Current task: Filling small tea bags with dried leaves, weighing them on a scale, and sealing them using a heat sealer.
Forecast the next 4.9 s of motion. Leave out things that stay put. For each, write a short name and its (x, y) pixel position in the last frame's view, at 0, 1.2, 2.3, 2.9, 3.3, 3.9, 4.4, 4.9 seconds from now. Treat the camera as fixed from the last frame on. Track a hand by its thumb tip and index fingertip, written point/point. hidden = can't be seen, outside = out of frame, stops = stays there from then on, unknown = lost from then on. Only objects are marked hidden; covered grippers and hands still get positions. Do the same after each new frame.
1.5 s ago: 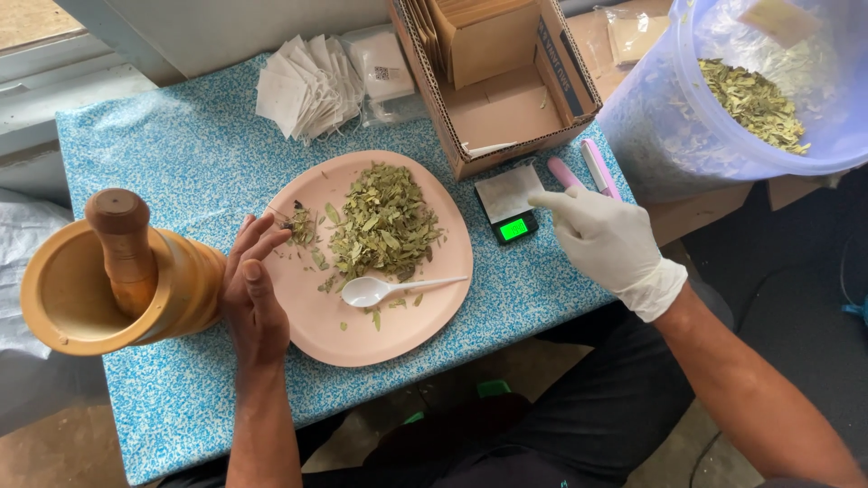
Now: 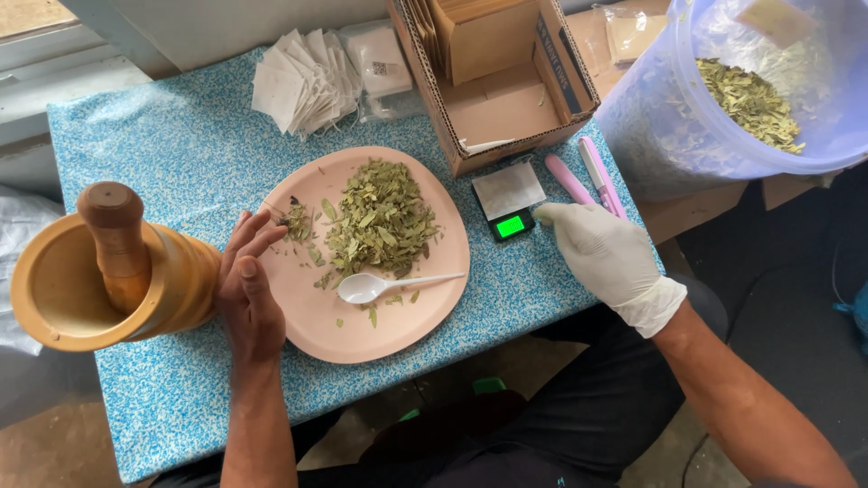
right hand: (561, 223)/(538, 214) (544, 223)/(520, 214) (554, 229)/(530, 216) (549, 228)/(528, 214) (555, 227)/(535, 212) (566, 231)/(551, 225) (561, 234)/(540, 222) (555, 236)/(535, 219)

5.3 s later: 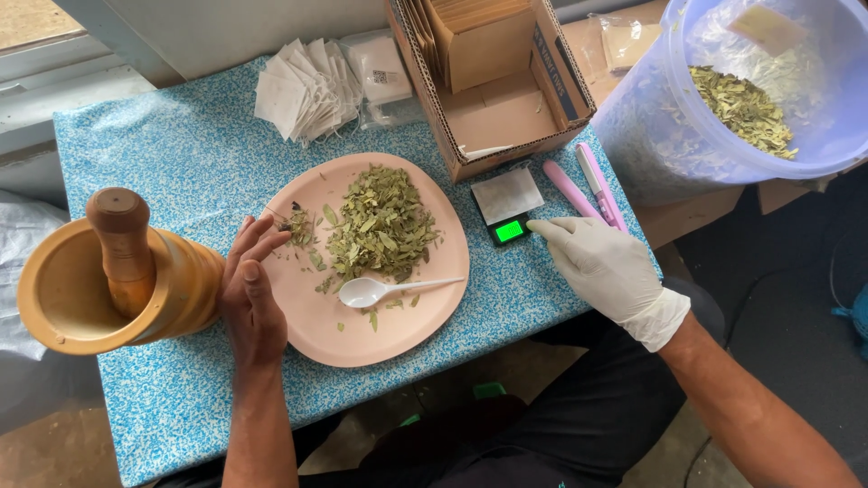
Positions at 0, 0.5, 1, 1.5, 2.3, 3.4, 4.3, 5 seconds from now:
right hand: (552, 241)/(531, 224) (560, 234)/(544, 220) (538, 195)/(526, 175) (537, 173)/(536, 176) (543, 178)/(533, 182) (583, 212)/(562, 208) (563, 230)/(539, 225) (565, 231)/(542, 225)

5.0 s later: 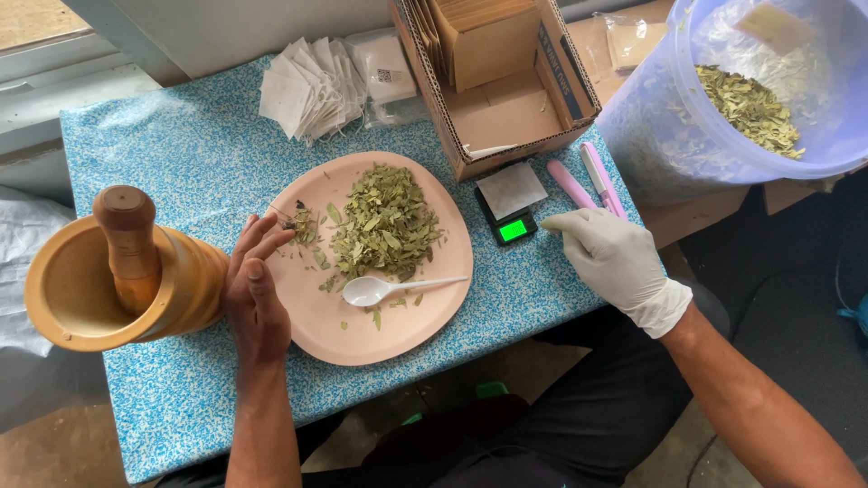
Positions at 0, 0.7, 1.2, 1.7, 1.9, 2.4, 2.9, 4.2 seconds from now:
left hand: (244, 261)/(291, 228) (243, 263)/(291, 229) (243, 262)/(283, 220) (245, 259)/(276, 213) (246, 258)/(277, 213) (248, 254)/(276, 212) (245, 256)/(277, 213) (247, 257)/(282, 218)
right hand: (568, 231)/(545, 225) (572, 227)/(550, 225) (566, 199)/(537, 195) (512, 276)/(480, 282) (510, 268)/(483, 276) (508, 268)/(482, 275) (507, 266)/(482, 272) (552, 209)/(548, 180)

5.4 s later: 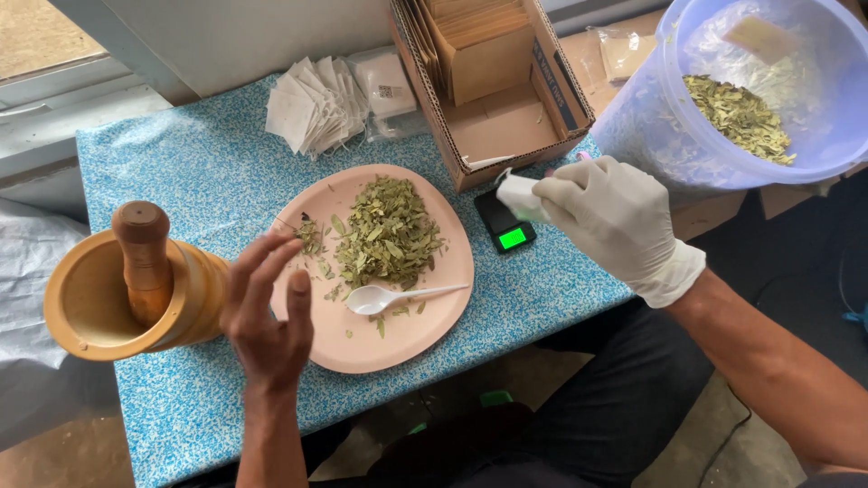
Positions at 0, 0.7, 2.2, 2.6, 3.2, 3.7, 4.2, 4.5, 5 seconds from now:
filled white tea bag: (522, 195) (411, 278) (322, 277) (326, 275) (323, 274) (324, 272) stops
left hand: (296, 271)/(298, 239) (372, 281)/(384, 275) (297, 273)/(282, 252) (306, 273)/(287, 243) (304, 273)/(280, 240) (307, 272)/(282, 239) (316, 278)/(283, 236) stops
right hand: (548, 184)/(546, 187) (447, 228)/(425, 232) (587, 208)/(589, 198) (579, 211)/(573, 197) (548, 241)/(536, 234) (561, 242)/(530, 237) (550, 248)/(533, 230) (564, 244)/(530, 239) (559, 245)/(535, 231)

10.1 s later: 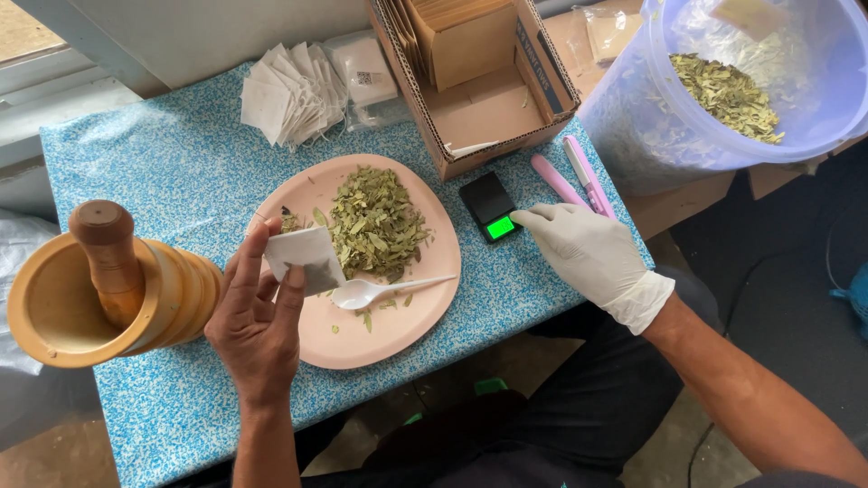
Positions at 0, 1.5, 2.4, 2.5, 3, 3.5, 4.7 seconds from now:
filled white tea bag: (305, 262) (310, 266) (399, 282) (399, 282) (396, 289) (398, 288) (376, 258)
pink heat sealer: (582, 187) (581, 190) (471, 262) (463, 262) (449, 262) (447, 258) (428, 234)
left hand: (297, 273)/(260, 231) (311, 274)/(268, 231) (399, 291)/(374, 241) (404, 291)/(377, 243) (405, 290)/(376, 240) (404, 288)/(374, 236) (396, 263)/(362, 187)
right hand: (548, 224)/(518, 215) (556, 219)/(597, 163) (482, 288)/(453, 240) (466, 284)/(444, 243) (444, 277)/(430, 240) (440, 271)/(426, 241) (433, 244)/(412, 218)

